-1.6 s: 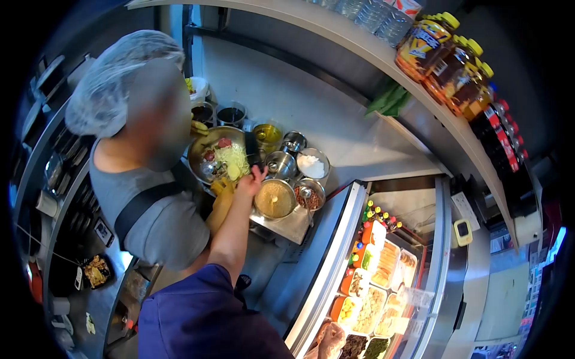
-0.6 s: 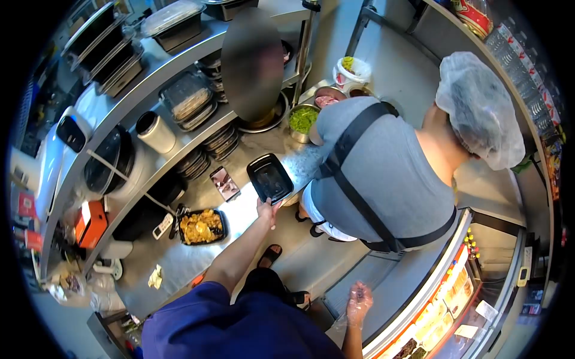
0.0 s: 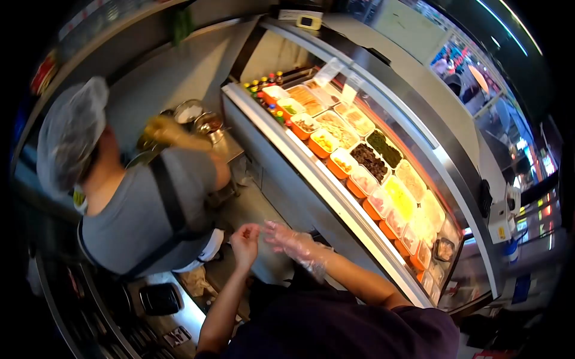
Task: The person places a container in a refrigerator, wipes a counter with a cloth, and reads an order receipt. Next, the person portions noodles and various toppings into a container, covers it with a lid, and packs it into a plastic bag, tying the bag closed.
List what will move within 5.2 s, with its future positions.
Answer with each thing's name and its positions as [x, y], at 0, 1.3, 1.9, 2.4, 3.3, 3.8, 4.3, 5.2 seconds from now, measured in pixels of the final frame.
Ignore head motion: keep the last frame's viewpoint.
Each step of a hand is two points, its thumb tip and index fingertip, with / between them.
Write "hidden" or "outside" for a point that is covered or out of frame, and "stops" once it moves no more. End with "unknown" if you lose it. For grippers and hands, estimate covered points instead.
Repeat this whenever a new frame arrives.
fogged clear plastic lid: hidden hidden hidden hidden [95, 328] [185, 335] [230, 351] outside
left hand: [258, 229]/[259, 228] [364, 165]/[363, 167] [355, 166]/[350, 168] [297, 200]/[290, 189] outside outside outside outside
right hand: [276, 232]/[266, 225] [366, 168]/[370, 160] [389, 188]/[382, 176] [332, 203]/[331, 195] [106, 357]/[104, 355] outside/[175, 356] outside outside

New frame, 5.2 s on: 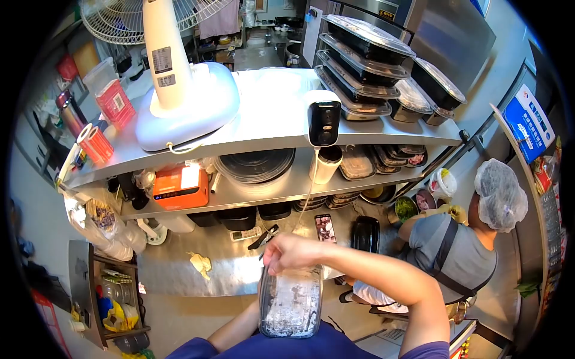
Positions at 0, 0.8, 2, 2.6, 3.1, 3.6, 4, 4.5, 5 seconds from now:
large black meat container: [290, 300] [219, 269] [488, 318] [464, 253] [458, 252] [409, 269] [323, 284] [220, 237] hidden
fogged clear plastic lid: [290, 298] [269, 91] hidden hidden hidden hidden [268, 101] [268, 101] hidden
left hand: [264, 270]/[299, 272] [181, 255]/[209, 238] [377, 318]/[375, 318] [368, 338]/[361, 336] [342, 335]/[338, 333] [307, 309]/[308, 305] [243, 294]/[244, 290] [200, 307]/[200, 304] [248, 292]/[248, 289]
right hand: [271, 276]/[268, 265] [256, 79]/[267, 69] [487, 334]/[486, 332] [464, 264]/[465, 263] [461, 264]/[461, 263] [477, 355]/[480, 353] [346, 297]/[351, 296] [245, 238]/[250, 241] [283, 296]/[287, 300]

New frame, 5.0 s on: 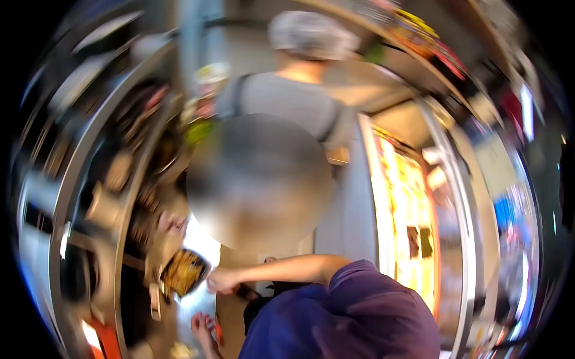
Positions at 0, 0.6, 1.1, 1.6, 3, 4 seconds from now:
white paper receipt: [433, 154] [427, 150] [393, 164] [355, 191] [315, 210] outside
white paper receipt: [437, 178] [437, 178] [437, 178] [421, 160] [431, 163] hidden
left hand: [202, 316]/[200, 314] [339, 214]/[338, 203] [394, 166]/[394, 167] [357, 190]/[353, 189] [317, 200]/[317, 198] outside
right hand: [210, 289]/[216, 287] [422, 151]/[420, 156] [414, 180]/[414, 179] [426, 158]/[421, 153] [389, 159]/[383, 160] [126, 348]/[122, 347]

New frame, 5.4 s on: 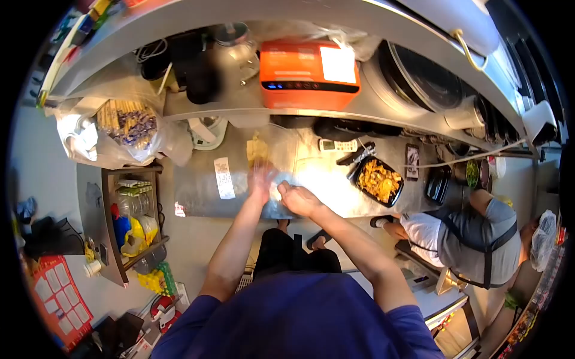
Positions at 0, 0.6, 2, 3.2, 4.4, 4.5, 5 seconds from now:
black takeaway container of noodles and toppings: [378, 181] [378, 181] [382, 184] [311, 186] [298, 188] [296, 187] [316, 185]
crumpled yellowish tissue: [257, 149] [257, 149] [257, 149] [257, 149] [257, 149] [257, 149] [290, 156]
clear plastic takeaway lid: [271, 162] [265, 179] [388, 183] [315, 184] [298, 186] [295, 185] [318, 182]
left hand: [256, 162]/[260, 158] [246, 185]/[244, 172] [365, 168]/[362, 164] [283, 186]/[281, 181] [283, 206]/[280, 173] [283, 206]/[279, 173] [315, 202]/[316, 176]
right hand: [286, 197]/[286, 191] [308, 215]/[311, 209] [409, 193]/[408, 192] [347, 188]/[346, 175] [322, 209]/[322, 175] [320, 204]/[320, 172] [298, 172]/[299, 165]

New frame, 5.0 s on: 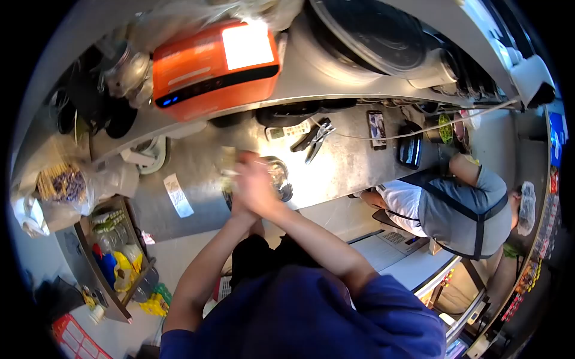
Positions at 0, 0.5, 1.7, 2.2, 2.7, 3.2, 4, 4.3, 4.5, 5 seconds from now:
small empty black container: [409, 145] [409, 145] [409, 145] [409, 145] [409, 145] [420, 155] stops
black takeaway container of noodles and toppings: [272, 181] [272, 182] [274, 182] [265, 188] [293, 205] [305, 199] [309, 199] [310, 199] [311, 198] [332, 210]
crumpled yellowish tissue: [230, 162] [337, 160] [347, 164] stops
clear plastic takeaway lid: [272, 180] [271, 181] [273, 180] [265, 186] [292, 202] [304, 197] [308, 197] [309, 197] [310, 196] [330, 208]
grey cleaning cloth: hidden hidden hidden hidden hidden hidden [396, 132] [392, 134] [394, 129] [324, 165]
left hand: [274, 201]/[269, 173] [288, 207]/[299, 172] [252, 216]/[245, 175] [227, 193]/[226, 190] [246, 216]/[245, 202] [262, 216]/[259, 203] [269, 219]/[263, 204] [270, 220]/[265, 204] [269, 219]/[266, 204] [279, 218]/[277, 202]
right hand: [243, 177]/[243, 170] [338, 160]/[338, 159] [319, 187]/[321, 160] [287, 190]/[297, 177] [407, 156]/[413, 155] [420, 147]/[423, 144] [406, 149]/[405, 148] [400, 151]/[400, 144] [404, 141]/[405, 132] [356, 174]/[336, 173]

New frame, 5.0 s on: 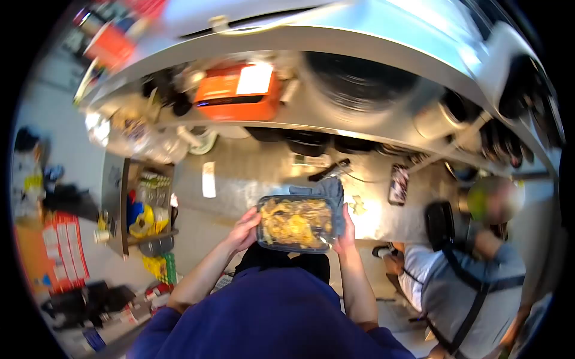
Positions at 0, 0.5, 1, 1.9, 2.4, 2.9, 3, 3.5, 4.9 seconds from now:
black takeaway container of noodles and toppings: [296, 223] [225, 213] [204, 196] [225, 184] [225, 184] [225, 184] [225, 184] [225, 184] [231, 201]
clear plastic takeaway lid: [296, 222] [226, 211] [205, 195] [226, 182] [226, 182] [226, 182] [226, 182] [226, 182] [232, 200]
grey cleaning cloth: [325, 194] [306, 194] [290, 195] [348, 215] stops
white plastic bag with yellow logo: hidden hidden hidden hidden [93, 144] [98, 215] [107, 222] [143, 217] [211, 174]
left hand: [257, 214]/[265, 204] [220, 205]/[213, 200] [197, 190]/[194, 186] [213, 172]/[208, 162] [92, 160]/[94, 158] [105, 240]/[102, 237] [112, 249]/[108, 245] [148, 231]/[149, 224] [200, 206]/[209, 195]
right hand: [340, 207]/[325, 201] [247, 195]/[232, 194] [272, 191]/[281, 187] [273, 204]/[278, 197] [200, 207]/[203, 201] [95, 191]/[104, 191] [107, 200]/[114, 204] [152, 226]/[153, 221] [257, 208]/[265, 195]

